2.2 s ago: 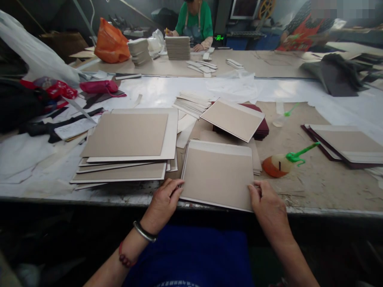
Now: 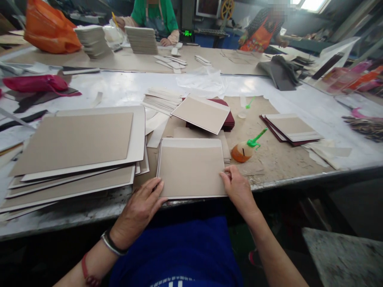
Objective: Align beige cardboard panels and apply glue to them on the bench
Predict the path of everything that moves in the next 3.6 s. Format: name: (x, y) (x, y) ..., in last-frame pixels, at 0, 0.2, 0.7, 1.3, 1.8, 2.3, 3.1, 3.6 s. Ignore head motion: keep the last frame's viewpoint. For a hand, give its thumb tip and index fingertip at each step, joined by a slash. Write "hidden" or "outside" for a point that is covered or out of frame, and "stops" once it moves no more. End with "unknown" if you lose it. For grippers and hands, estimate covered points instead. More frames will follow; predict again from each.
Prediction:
left hand: (164, 199)/(166, 184) (163, 198)/(169, 186) (162, 198)/(169, 186) (162, 200)/(170, 187) (162, 200)/(171, 187) (163, 199)/(176, 187) (175, 201)/(180, 185) (162, 194)/(154, 177)
right hand: (222, 174)/(223, 173) (222, 173)/(223, 173) (223, 173)/(223, 173) (224, 173)/(224, 173) (225, 174)/(224, 172) (223, 173)/(224, 172) (190, 171)/(192, 153) (224, 170)/(223, 167)

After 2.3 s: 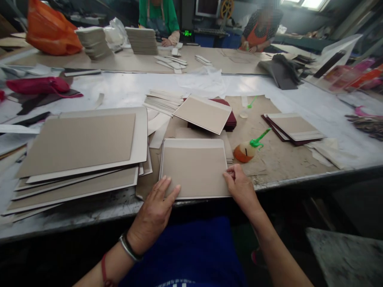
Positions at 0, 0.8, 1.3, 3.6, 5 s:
beige cardboard panel with white border: (195, 170) (196, 170) (194, 170) hidden (208, 118)
left hand: (167, 200)/(179, 188) (178, 201)/(183, 185) (165, 195)/(156, 177) unknown
right hand: (225, 174)/(227, 172) (192, 171)/(194, 153) (227, 170)/(225, 167) unknown

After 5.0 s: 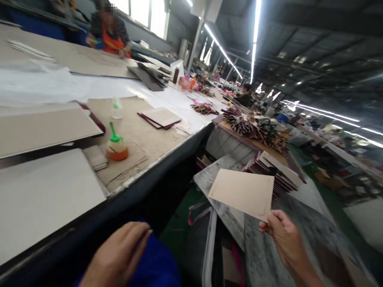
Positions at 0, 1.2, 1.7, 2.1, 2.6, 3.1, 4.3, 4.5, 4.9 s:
beige cardboard panel: (244, 192) (137, 202) (21, 214) (27, 209) (32, 207) outside (12, 218) (15, 217) (23, 213)
left hand: (152, 240)/(155, 233) (108, 250)/(116, 241) outside outside outside outside outside outside outside

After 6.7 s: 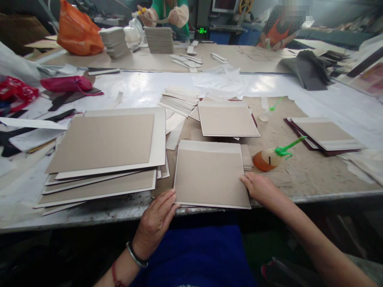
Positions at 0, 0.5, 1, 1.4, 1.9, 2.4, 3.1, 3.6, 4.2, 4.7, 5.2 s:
left hand: (175, 207)/(178, 197) (176, 210)/(180, 199) (176, 207)/(181, 198) (175, 207)/(179, 197) (175, 208)/(178, 197) (175, 211)/(178, 197) (178, 208)/(183, 194) (177, 208)/(184, 195) (178, 205)/(183, 194) (181, 204)/(185, 193) (181, 205)/(189, 191)
right hand: (242, 178)/(243, 184) (242, 178)/(244, 183) (243, 179)/(244, 184) (243, 179)/(243, 185) (245, 181)/(243, 185) (245, 181)/(243, 185) (244, 180)/(243, 184) (244, 181)/(242, 185) (250, 183)/(244, 187) (250, 184)/(245, 187) (247, 174)/(250, 173)

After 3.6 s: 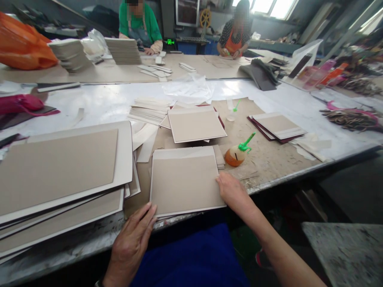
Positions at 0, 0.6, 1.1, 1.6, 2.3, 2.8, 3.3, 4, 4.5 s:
beige cardboard panel: (186, 184) (188, 185) (184, 183) (184, 184) (186, 183) (184, 185) (193, 189) (198, 204) (194, 198)
white backing board: (183, 152) (183, 152) (183, 152) (183, 152) (183, 152) (184, 152) (189, 152) (194, 157) (191, 155)
left hand: (153, 223)/(158, 207) (152, 220)/(157, 207) (156, 217)/(160, 205) (157, 218)/(163, 202) (149, 202)/(149, 191) (155, 193)/(156, 193) (164, 204)/(162, 196) (166, 217)/(169, 201) (162, 215)/(165, 201)
right hand: (218, 179)/(218, 183) (223, 180)/(219, 185) (222, 181)/(220, 185) (217, 173)/(220, 171) (187, 185)/(189, 167) (198, 176)/(199, 167) (249, 178)/(242, 169) (238, 212)/(224, 198) (228, 207)/(219, 195)

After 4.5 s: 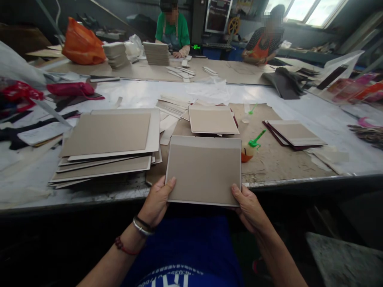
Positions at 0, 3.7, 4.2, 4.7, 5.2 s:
beige cardboard panel: (204, 174) (201, 181) (200, 177) (199, 172) (198, 171)
white backing board: (205, 142) (182, 156) (182, 158) (178, 156) (179, 155)
glue bottle with green nozzle: (246, 153) (275, 205) (259, 220) (272, 181) (260, 165)
left hand: (179, 177)/(180, 173) (198, 197)/(194, 192) (204, 207)/(202, 214) (203, 194)/(202, 205) (205, 193)/(200, 204)
right hand: (232, 185)/(225, 179) (282, 204)/(279, 193) (272, 222)/(263, 204) (269, 183)/(278, 175) (255, 166)/(262, 159)

